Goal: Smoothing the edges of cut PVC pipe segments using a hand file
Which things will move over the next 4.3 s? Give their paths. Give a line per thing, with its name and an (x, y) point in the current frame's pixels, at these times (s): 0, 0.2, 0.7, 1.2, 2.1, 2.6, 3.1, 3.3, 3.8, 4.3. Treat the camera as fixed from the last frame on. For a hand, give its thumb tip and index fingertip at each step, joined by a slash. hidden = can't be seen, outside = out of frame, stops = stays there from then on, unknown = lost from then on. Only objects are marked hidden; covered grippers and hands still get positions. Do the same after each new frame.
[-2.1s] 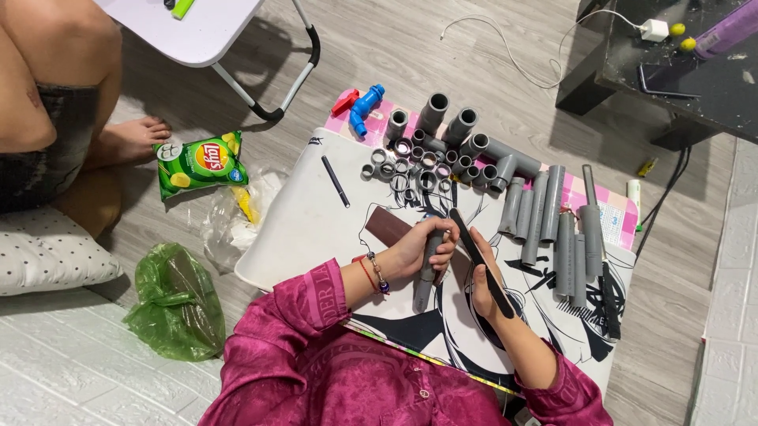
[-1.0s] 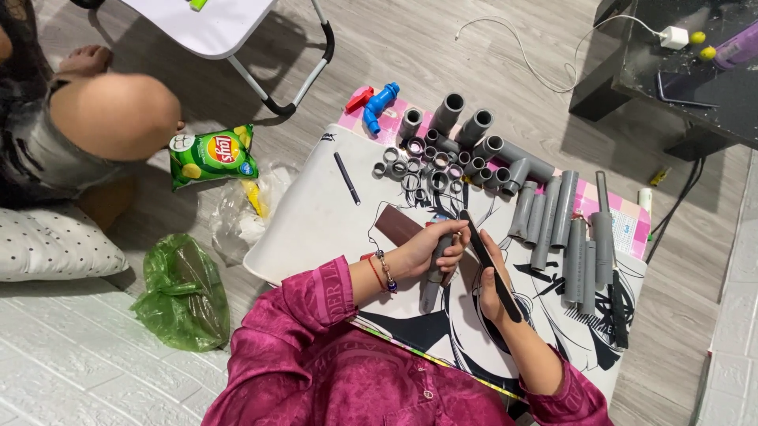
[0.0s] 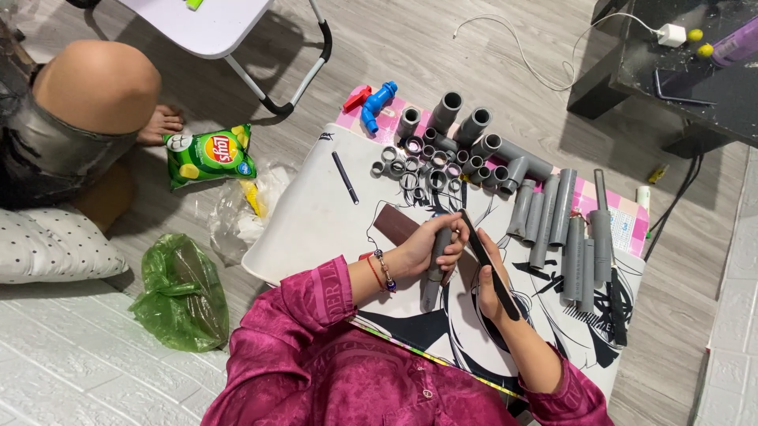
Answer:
gray PVC pipe segment: (435, 270) (435, 270) (434, 271) (438, 278) (449, 277) (444, 273) (456, 259) (449, 248) (456, 242) (444, 222)
flat black hand file: (489, 264) (489, 264) (488, 262) (491, 273) (500, 280) (493, 272) (509, 259) (510, 255) (504, 253) (502, 267)
left hand: (457, 214)/(463, 235) (453, 217)/(463, 234) (451, 225)/(462, 234) (456, 237)/(462, 246) (466, 229)/(468, 245) (465, 228)/(466, 235) (473, 240)/(485, 231) (463, 225)/(473, 218) (474, 232)/(479, 218) (455, 198)/(460, 186)
right hand: (488, 265)/(480, 229) (488, 265)/(481, 229) (487, 264)/(476, 230) (487, 273)/(478, 240) (488, 279)/(488, 242) (483, 270)/(487, 235) (495, 261)/(505, 232) (499, 253)/(508, 233) (490, 246)/(497, 232) (489, 265)/(497, 245)

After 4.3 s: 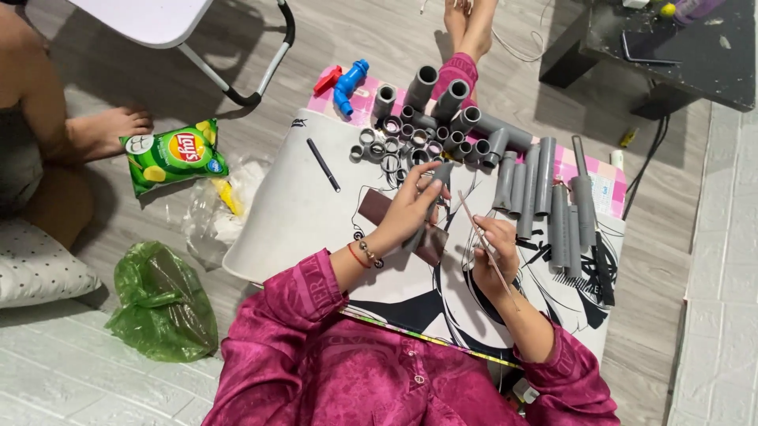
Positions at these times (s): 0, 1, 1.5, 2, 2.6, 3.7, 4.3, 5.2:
gray PVC pipe segment: (426, 207) (377, 184) (442, 232) (441, 227) (434, 234) (438, 248) stops
flat black hand file: (488, 248) (502, 233) (499, 246) (493, 243) (515, 246) (495, 244) (491, 239) (493, 237)
left hand: (436, 182)/(439, 169) (368, 134)/(379, 150) (458, 220)/(461, 223) (452, 213)/(458, 216) (448, 205)/(452, 220) (468, 235)/(460, 247) stops
right hand: (474, 248)/(482, 228) (498, 227)/(491, 206) (492, 240)/(486, 221) (485, 243)/(482, 211) (511, 240)/(489, 227) (473, 230)/(475, 217) (472, 227)/(471, 216) (470, 223)/(472, 216)

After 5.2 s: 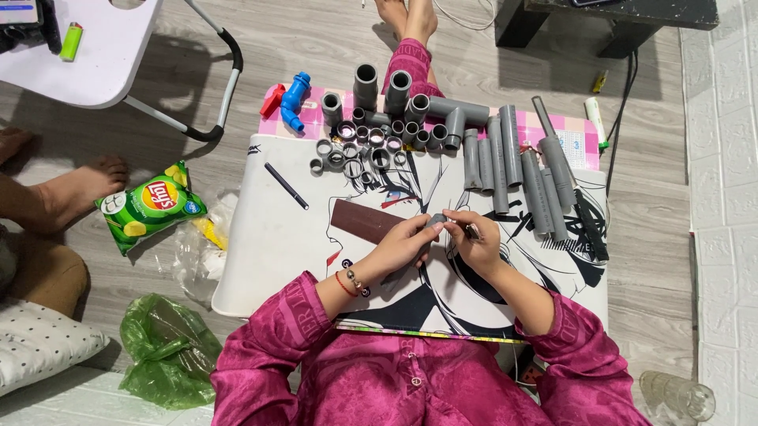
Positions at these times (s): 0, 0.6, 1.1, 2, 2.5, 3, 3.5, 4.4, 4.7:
flat black hand file: (467, 228) (466, 227) (465, 233) (496, 233) (481, 232) (483, 238) (478, 235) (464, 234) (468, 233)
left hand: (439, 225)/(436, 241) (440, 225)/(436, 241) (442, 228)/(437, 243) (439, 232)/(436, 247) (436, 226)/(434, 234) (433, 220)/(432, 226) (446, 236)/(444, 238) (429, 217)/(437, 223) (430, 214)/(437, 223)
right hand: (442, 219)/(442, 211) (440, 218)/(442, 210) (444, 222)/(438, 210) (479, 216)/(470, 237) (475, 231)/(455, 194) (477, 239)/(462, 199) (471, 235)/(453, 200) (474, 235)/(449, 192) (479, 235)/(448, 193)

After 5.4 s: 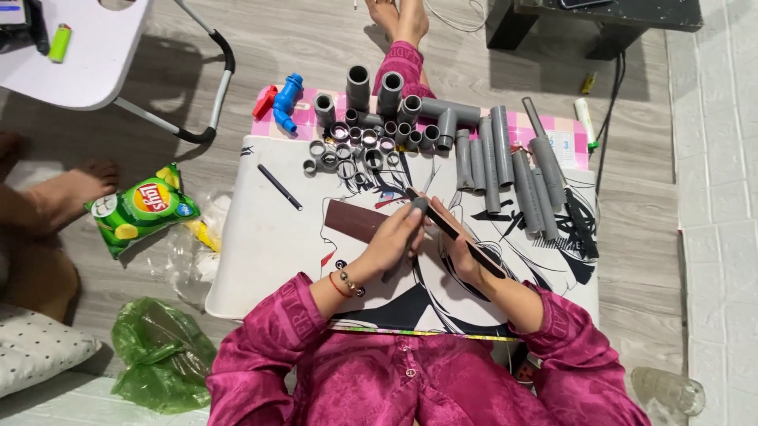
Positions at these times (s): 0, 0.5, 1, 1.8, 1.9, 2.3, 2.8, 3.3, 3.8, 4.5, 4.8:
gray PVC pipe segment: (403, 237) (421, 252) (410, 248) (412, 245) (415, 245) (412, 254) (406, 242) (392, 226) (408, 241) (413, 246) (413, 247)
flat black hand file: (456, 234) (462, 236) (454, 237) (454, 230) (459, 235) (454, 235) (448, 237) (485, 219) (478, 216) (465, 226) (468, 225)
left hand: (416, 211)/(429, 224) (433, 224)/(442, 237) (426, 224)/(437, 239) (440, 229)/(438, 230) (443, 230)/(440, 228) (441, 237)/(438, 235) (431, 224)/(432, 224) (393, 187)/(415, 199) (424, 211)/(427, 232) (431, 215)/(429, 237) (431, 216)/(430, 237)
right hand: (464, 237)/(432, 194) (463, 242)/(434, 199) (456, 243)/(435, 197) (464, 235)/(445, 192) (462, 236)/(442, 194) (463, 238)/(449, 194) (448, 246)/(443, 193) (493, 227)/(478, 182) (463, 209)/(458, 200) (439, 219)/(440, 206) (439, 219)/(443, 208)

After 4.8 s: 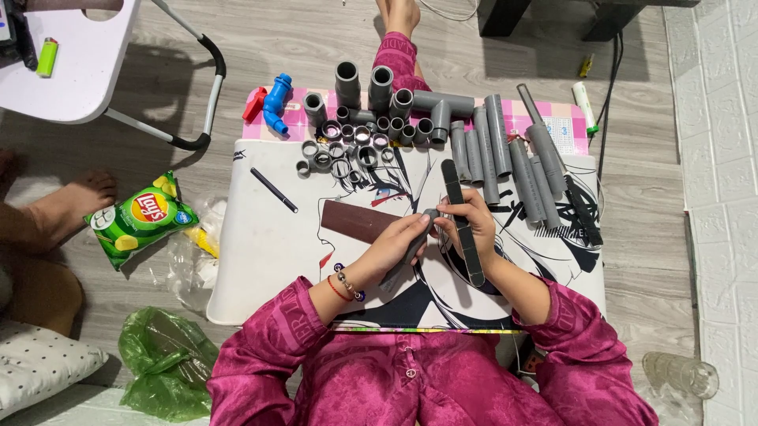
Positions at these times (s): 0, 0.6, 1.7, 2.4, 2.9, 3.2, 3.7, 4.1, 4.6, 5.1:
gray PVC pipe segment: (409, 247) (410, 247) (410, 241) (406, 260) (401, 266) (395, 269) (394, 268) (395, 263) (395, 264) (395, 254)
flat black hand file: (463, 222) (461, 220) (467, 216) (457, 224) (469, 211) (468, 212) (463, 217) (461, 220) (461, 220) (446, 243)
left hand: (425, 215)/(425, 236) (424, 213)/(426, 236) (435, 226)/(425, 228) (427, 221)/(429, 238) (424, 221)/(424, 240) (418, 222)/(423, 232) (410, 217)/(416, 219) (392, 213)/(405, 213) (392, 215)/(405, 214) (384, 195)/(391, 200)
right hand: (434, 218)/(437, 207) (432, 217)/(436, 206) (437, 217)/(438, 214) (432, 227)/(433, 232) (448, 207)/(445, 214) (448, 205)/(444, 214) (441, 213)/(437, 223) (438, 217)/(431, 224) (442, 217)/(431, 223) (419, 242)/(425, 231)

